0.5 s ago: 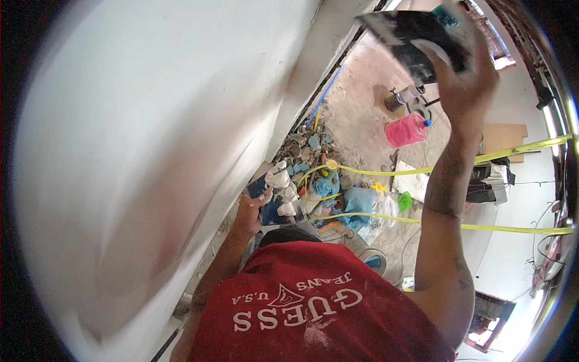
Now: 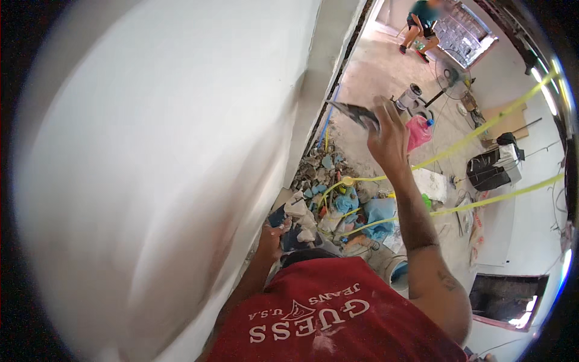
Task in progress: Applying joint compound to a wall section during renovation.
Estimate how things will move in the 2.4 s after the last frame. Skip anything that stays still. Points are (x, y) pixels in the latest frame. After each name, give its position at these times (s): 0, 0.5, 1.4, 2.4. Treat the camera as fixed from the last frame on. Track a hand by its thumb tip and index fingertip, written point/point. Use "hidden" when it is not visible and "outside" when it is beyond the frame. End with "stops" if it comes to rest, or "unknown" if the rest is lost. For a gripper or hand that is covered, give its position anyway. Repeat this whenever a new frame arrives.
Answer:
black plastering scraper: (356, 114) (336, 70) (350, 35) (368, 66)
right hand: (374, 121)/(375, 113) (361, 72)/(359, 60) (376, 31)/(373, 20) (364, 83)/(374, 65)

